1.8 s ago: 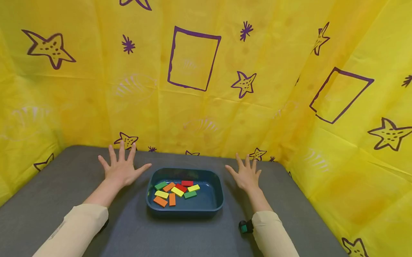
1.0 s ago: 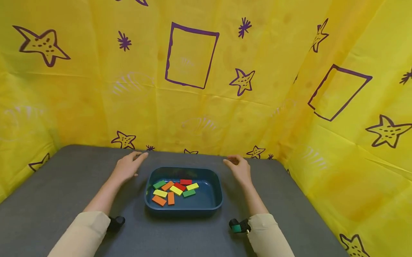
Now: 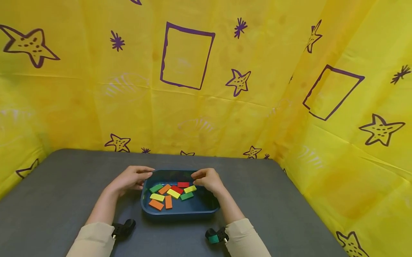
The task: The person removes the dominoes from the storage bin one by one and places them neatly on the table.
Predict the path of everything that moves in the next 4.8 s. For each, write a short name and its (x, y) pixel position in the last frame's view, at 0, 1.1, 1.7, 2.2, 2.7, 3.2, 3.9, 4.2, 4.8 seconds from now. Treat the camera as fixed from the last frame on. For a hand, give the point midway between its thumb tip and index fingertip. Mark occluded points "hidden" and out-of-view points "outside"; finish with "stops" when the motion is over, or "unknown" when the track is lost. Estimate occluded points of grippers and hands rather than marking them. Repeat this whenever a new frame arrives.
yellow domino: (190, 189) (190, 190) (190, 190) (189, 190) (194, 182) (204, 165) (225, 165) (227, 170) (225, 175)
right hand: (189, 181) (192, 192) (191, 193) (191, 192) (194, 184) (205, 169) (225, 169) (227, 173) (225, 179)

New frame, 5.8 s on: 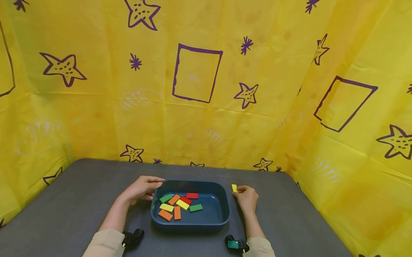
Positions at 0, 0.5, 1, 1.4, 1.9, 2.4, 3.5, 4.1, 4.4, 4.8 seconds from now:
right hand: (234, 192) (234, 191) (233, 184) (223, 178) (215, 178) (199, 187) (194, 208) stops

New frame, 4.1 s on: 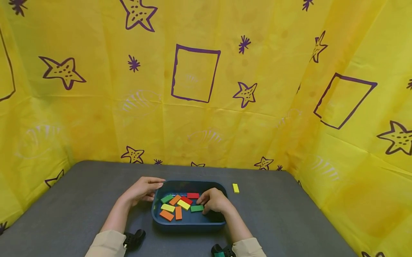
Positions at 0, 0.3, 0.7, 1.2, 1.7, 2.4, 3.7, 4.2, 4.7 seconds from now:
green domino: (197, 208) (197, 208) (196, 206) (197, 200) (202, 187) (219, 172) (244, 177) (245, 183) (244, 187)
right hand: (198, 212) (198, 212) (197, 209) (197, 200) (203, 189) (219, 175) (244, 182) (245, 187) (245, 190)

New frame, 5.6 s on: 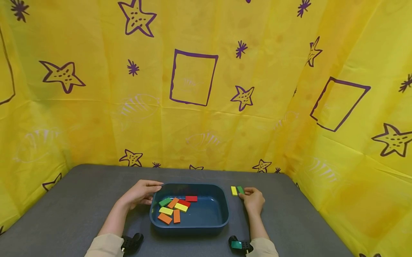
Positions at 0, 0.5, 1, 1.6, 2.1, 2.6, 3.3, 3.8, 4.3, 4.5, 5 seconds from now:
right hand: (242, 193) (244, 191) (242, 186) (232, 177) (219, 177) (204, 183) (193, 198) (191, 203) (192, 206) (192, 206) (192, 201)

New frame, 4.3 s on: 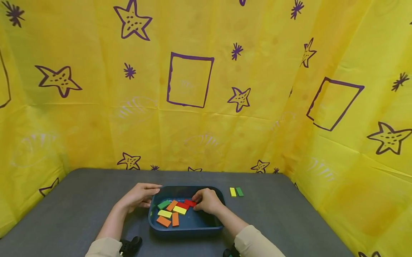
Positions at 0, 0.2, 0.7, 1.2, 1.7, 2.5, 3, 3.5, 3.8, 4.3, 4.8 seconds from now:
red domino: (190, 203) (190, 203) (190, 202) (191, 193) (197, 183) (222, 170) (236, 171) (244, 175) (248, 181) (248, 187) (245, 191)
right hand: (190, 208) (190, 208) (191, 203) (192, 193) (198, 184) (224, 173) (238, 172) (247, 178) (250, 183) (249, 189) (248, 193)

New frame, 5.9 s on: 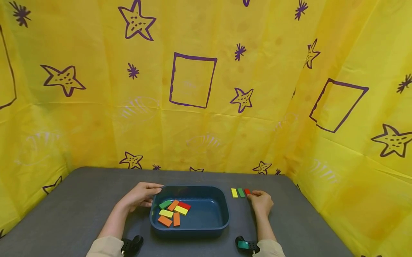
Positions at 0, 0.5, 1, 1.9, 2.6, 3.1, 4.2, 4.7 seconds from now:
right hand: (250, 195) (249, 189) (242, 180) (208, 183) (189, 193) (185, 204) (184, 212) (185, 211)

